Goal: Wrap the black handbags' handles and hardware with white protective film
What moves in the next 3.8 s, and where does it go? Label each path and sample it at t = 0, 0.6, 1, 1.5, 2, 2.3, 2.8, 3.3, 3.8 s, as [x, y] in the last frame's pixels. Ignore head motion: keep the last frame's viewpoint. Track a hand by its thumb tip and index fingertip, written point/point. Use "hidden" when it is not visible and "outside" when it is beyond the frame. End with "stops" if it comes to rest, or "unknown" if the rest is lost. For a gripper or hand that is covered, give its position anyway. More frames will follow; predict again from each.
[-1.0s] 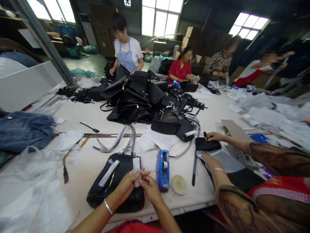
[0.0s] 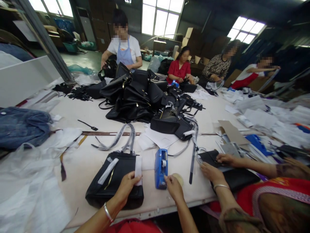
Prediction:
folded white wrapping strip: [139, 169] [138, 169] [138, 169] [138, 170] [138, 170] [139, 170] [139, 171] [137, 170] [131, 168]
piece of clear tape: [164, 173] [164, 184] [164, 185] [155, 187] [138, 178] [138, 175] hidden hidden hidden
left hand: [142, 176]/[143, 176] [142, 176]/[142, 177] [142, 176]/[141, 178] [142, 177]/[141, 179] [139, 185]/[143, 178] [138, 184]/[144, 179] [140, 171]/[144, 175] [135, 171]/[138, 173] [134, 169]/[135, 172]
right hand: [166, 176]/[166, 181] [166, 184]/[168, 192] [166, 187]/[167, 194] [155, 188]/[153, 192] [142, 179]/[138, 181] [143, 178]/[139, 169] [142, 176]/[142, 167] [137, 172]/[143, 163] [144, 156]/[143, 156]

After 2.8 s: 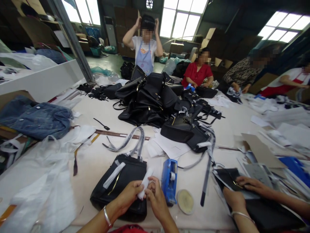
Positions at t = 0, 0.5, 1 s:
folded white wrapping strip: [145, 183] [143, 181] [138, 177]
left hand: [147, 184]/[150, 189] [142, 184]/[144, 185] [140, 180]/[141, 183]
right hand: [149, 189]/[149, 179] [144, 183]/[151, 173] [152, 166]/[151, 165]

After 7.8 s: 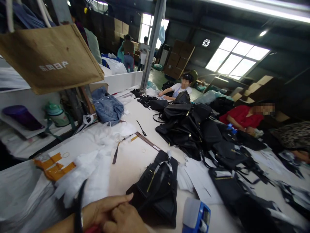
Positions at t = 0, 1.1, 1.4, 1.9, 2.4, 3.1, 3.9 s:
black handbag with gold zipper and buckle: [156, 189] [161, 193] [166, 190] [161, 184] [158, 187] stops
translucent white film sleeve: hidden hidden hidden hidden [98, 191] [100, 178] [103, 190]
right hand: [104, 224]/[107, 226] [126, 199]/[131, 186] [126, 182]/[126, 184] [141, 163]/[144, 164] [102, 192]/[107, 184] [105, 175]/[107, 177] [107, 206]/[108, 202]

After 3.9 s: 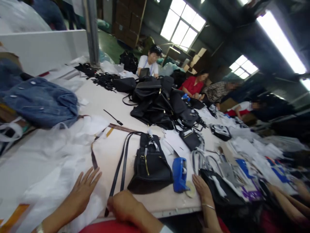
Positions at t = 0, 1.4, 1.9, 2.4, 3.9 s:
translucent white film sleeve: [99, 204] [100, 192] [96, 195] [97, 192] [96, 192]
left hand: [92, 193]/[104, 176] [109, 182]/[106, 188] [93, 196]/[94, 195] [94, 197]/[95, 196] [94, 198]/[98, 186]
right hand: [113, 213]/[113, 209] [187, 174]/[185, 176] [96, 195]/[99, 200] [98, 188]/[101, 194] [109, 177]/[112, 176]

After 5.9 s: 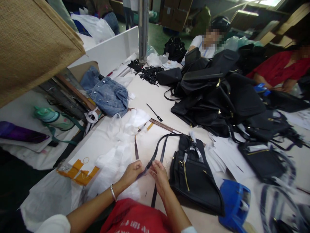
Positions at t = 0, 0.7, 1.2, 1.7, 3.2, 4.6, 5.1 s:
translucent white film sleeve: [145, 170] [147, 159] [141, 160] stops
translucent white film sleeve: hidden hidden [132, 190] [134, 185] [135, 187] [141, 181] [140, 179]
right hand: [153, 162]/[153, 163] [151, 161]/[152, 163] [138, 191]/[139, 189] [141, 186]/[142, 185] [152, 202]/[154, 200] [149, 179]/[152, 184] [155, 171]/[154, 173]

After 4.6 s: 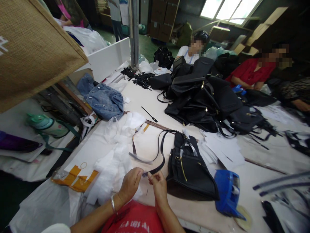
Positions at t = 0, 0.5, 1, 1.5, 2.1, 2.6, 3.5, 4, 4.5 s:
black handbag with gold zipper and buckle: [190, 168] [191, 168] [190, 168] [192, 166] [192, 167] [191, 167] [185, 163] [194, 172] [207, 184]
translucent white film sleeve: [142, 176] [141, 175] [146, 172] [150, 168] [149, 167] [152, 161] [146, 172] [160, 183] [187, 202]
left hand: [141, 173]/[144, 174] [142, 172]/[141, 176] [144, 169]/[144, 174] [148, 165]/[148, 169] [152, 161]/[153, 162] [154, 155]/[154, 159] [130, 164]/[134, 154] unknown
right hand: [149, 173]/[152, 178] [154, 166]/[154, 168] [153, 166]/[153, 170] [156, 163]/[155, 164] [156, 161]/[156, 165] [156, 160]/[155, 160] [165, 175]/[164, 175] unknown

